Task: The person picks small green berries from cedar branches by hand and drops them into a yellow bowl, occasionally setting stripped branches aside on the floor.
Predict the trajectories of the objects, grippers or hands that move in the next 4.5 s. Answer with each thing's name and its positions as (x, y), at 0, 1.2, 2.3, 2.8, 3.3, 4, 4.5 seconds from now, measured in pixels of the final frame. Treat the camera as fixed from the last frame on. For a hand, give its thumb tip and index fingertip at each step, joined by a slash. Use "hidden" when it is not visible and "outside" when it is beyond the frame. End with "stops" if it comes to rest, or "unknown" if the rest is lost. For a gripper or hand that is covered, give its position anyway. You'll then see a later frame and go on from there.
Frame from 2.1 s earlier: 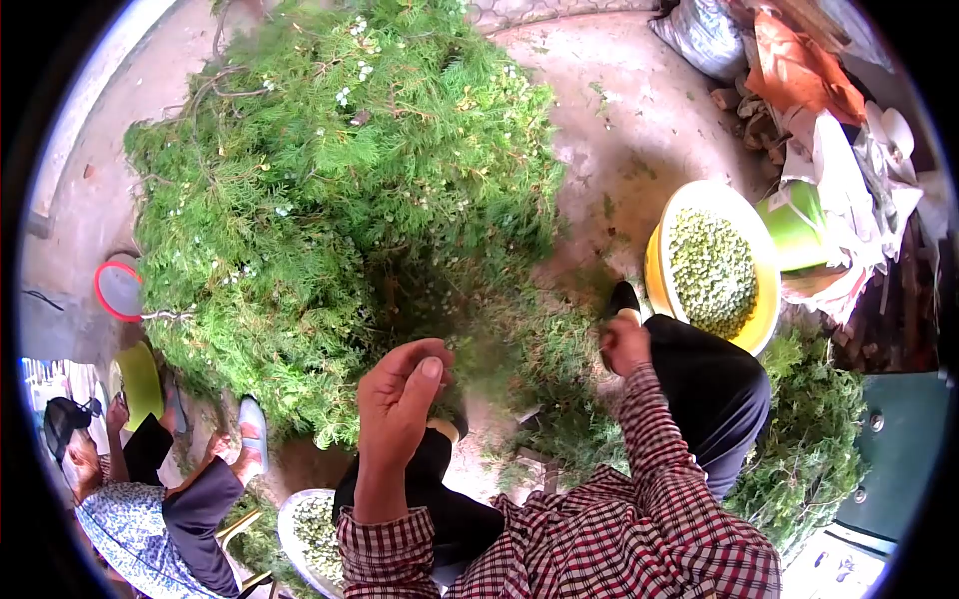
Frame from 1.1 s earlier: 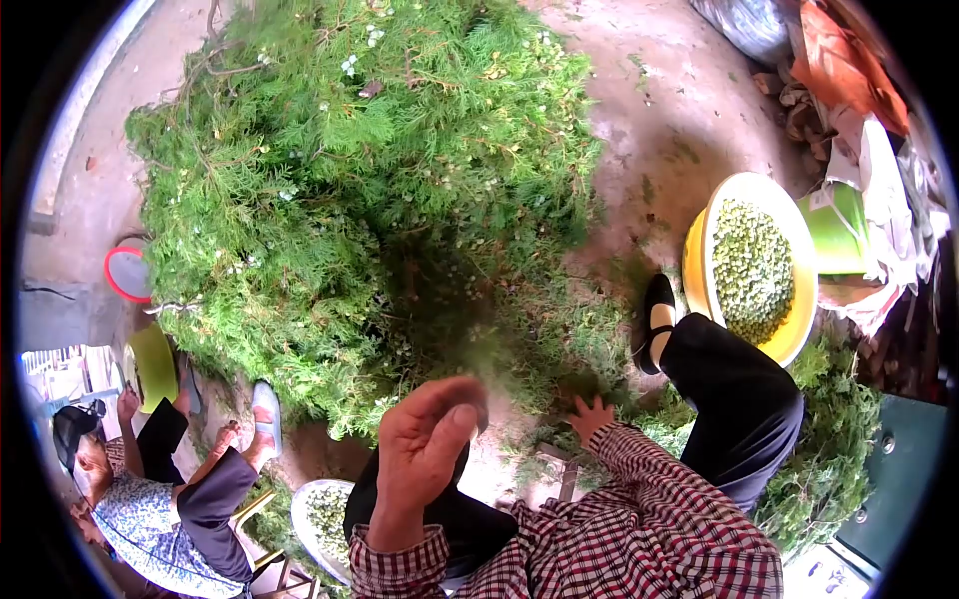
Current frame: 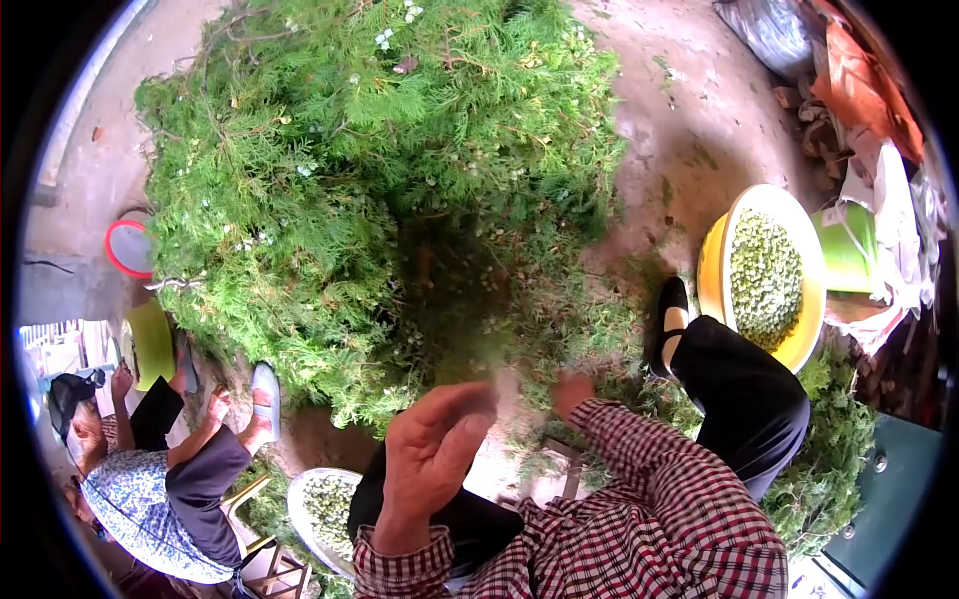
cedar branch with bare brown stem: hidden hidden (479, 246) (530, 185) stops
left hand: (484, 420)/(486, 390) (255, 416)/(284, 405) (241, 372)/(269, 363) (222, 408)/(242, 400) (245, 373)/(282, 359) (503, 342)/(525, 327) (452, 379)/(456, 352)
right hand: (559, 397)/(559, 388) (579, 309)/(579, 304) (510, 233)/(520, 231) (520, 332)/(531, 298) (472, 353)/(468, 342) (575, 217)/(580, 212) (414, 352)/(399, 311)

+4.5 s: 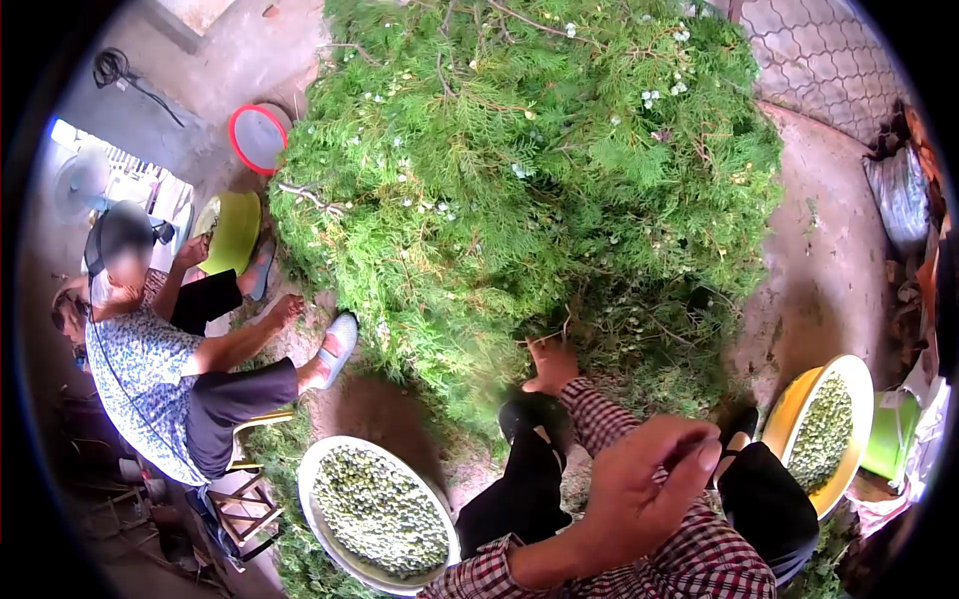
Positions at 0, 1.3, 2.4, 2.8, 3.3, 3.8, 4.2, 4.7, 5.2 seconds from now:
clump of loose cedar foliage: (468, 412) (467, 411) (660, 274) hidden hidden hidden hidden hidden hidden
left hand: (704, 454)/(710, 434) (452, 414)/(436, 424) (619, 269)/(616, 271) (521, 426)/(510, 421) (536, 409)/(528, 406) (490, 451)/(486, 449) (492, 454)/(487, 456) (438, 409)/(433, 407) (455, 402)/(451, 397)
right hand: (531, 384)/(533, 341) (788, 450)/(799, 423) (794, 479)/(808, 443) (783, 466)/(795, 432) (775, 463)/(784, 432) (772, 462)/(782, 433) (768, 458)/(777, 430) stops

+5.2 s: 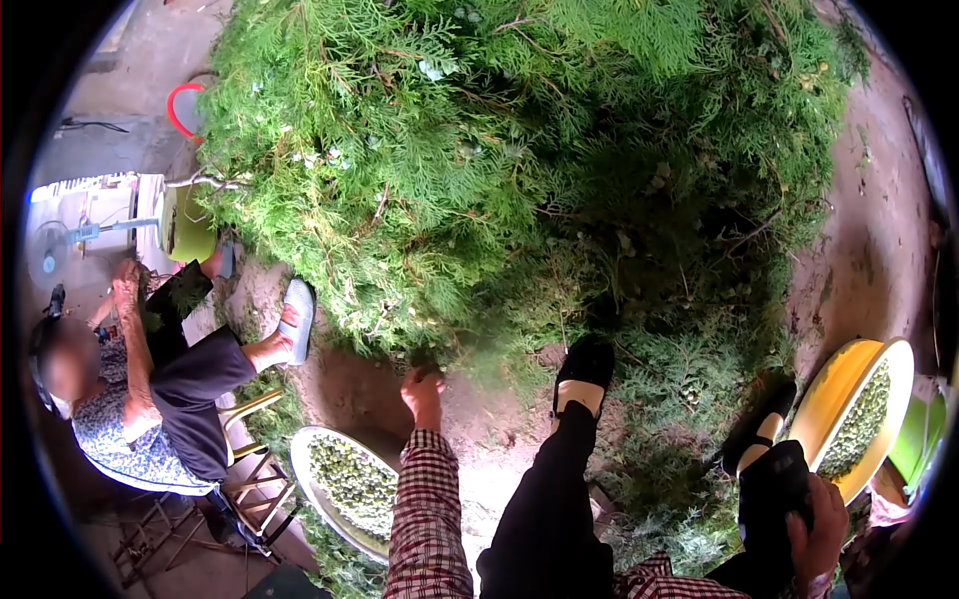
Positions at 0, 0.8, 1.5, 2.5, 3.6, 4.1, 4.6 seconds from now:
left hand: (432, 374)/(428, 367) (416, 385)/(414, 380) (416, 375)/(416, 374) outside outside (750, 578)/(772, 552) (752, 583)/(771, 561)
right hand: (794, 523)/(816, 480) (794, 522)/(814, 479) (797, 529)/(820, 487) outside (821, 470)/(814, 470) (791, 374)/(791, 366) (795, 399)/(789, 401)

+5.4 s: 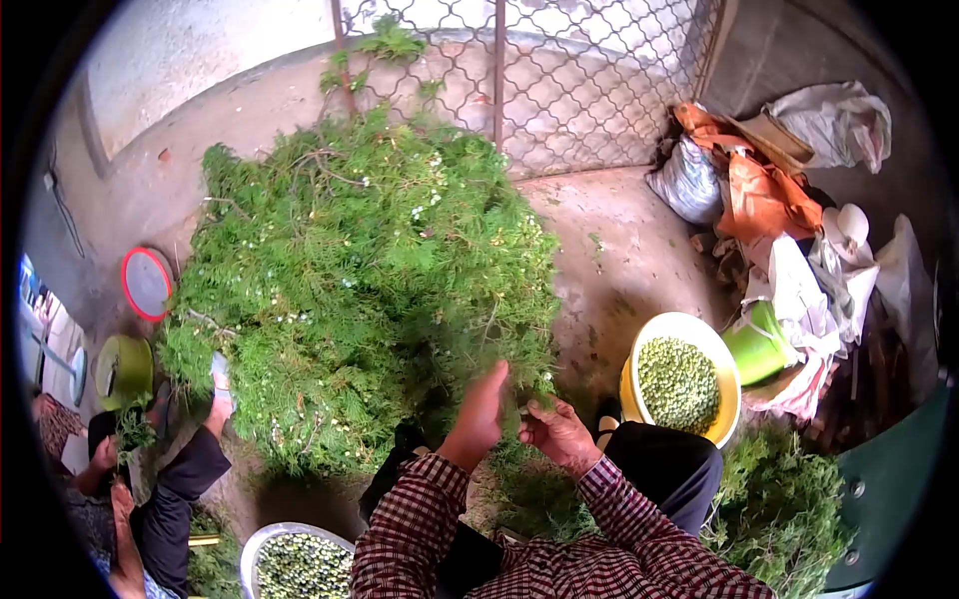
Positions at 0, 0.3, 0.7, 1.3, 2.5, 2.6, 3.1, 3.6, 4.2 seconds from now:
small cedar sprig with berries: (530, 395) (506, 408) (495, 399) (517, 405) (507, 399) (506, 399) (537, 399) (797, 376) hidden
left hand: (504, 362)/(531, 367) (489, 365)/(502, 368) (475, 350)/(483, 368) (498, 361)/(507, 379) (477, 361)/(497, 365) (477, 360)/(496, 365) (521, 382)/(523, 382) (515, 380)/(518, 387) (501, 365)/(510, 371)
right hand: (529, 410)/(526, 399) (512, 419)/(505, 408) (530, 446)/(519, 437) (546, 396)/(548, 402) (612, 385)/(609, 382) (685, 354)/(682, 349) (550, 412)/(559, 384) (806, 382)/(790, 375) (549, 432)/(554, 426)

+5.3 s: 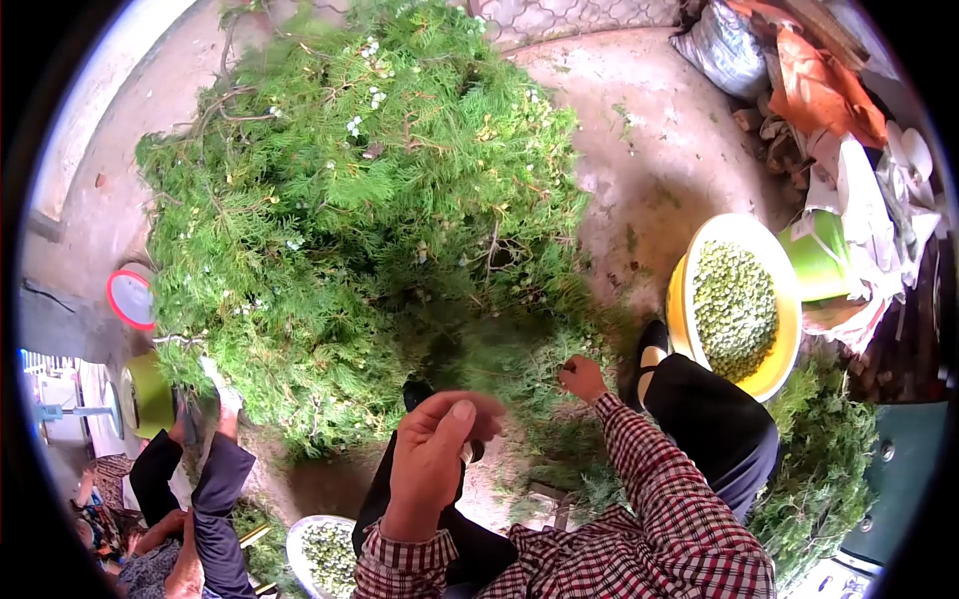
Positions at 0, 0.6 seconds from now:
small green cedar berry: (562, 368) (559, 427)
left hand: (463, 404)/(487, 401) (541, 448)/(533, 432)
right hand: (565, 371)/(566, 372) (571, 431)/(567, 420)

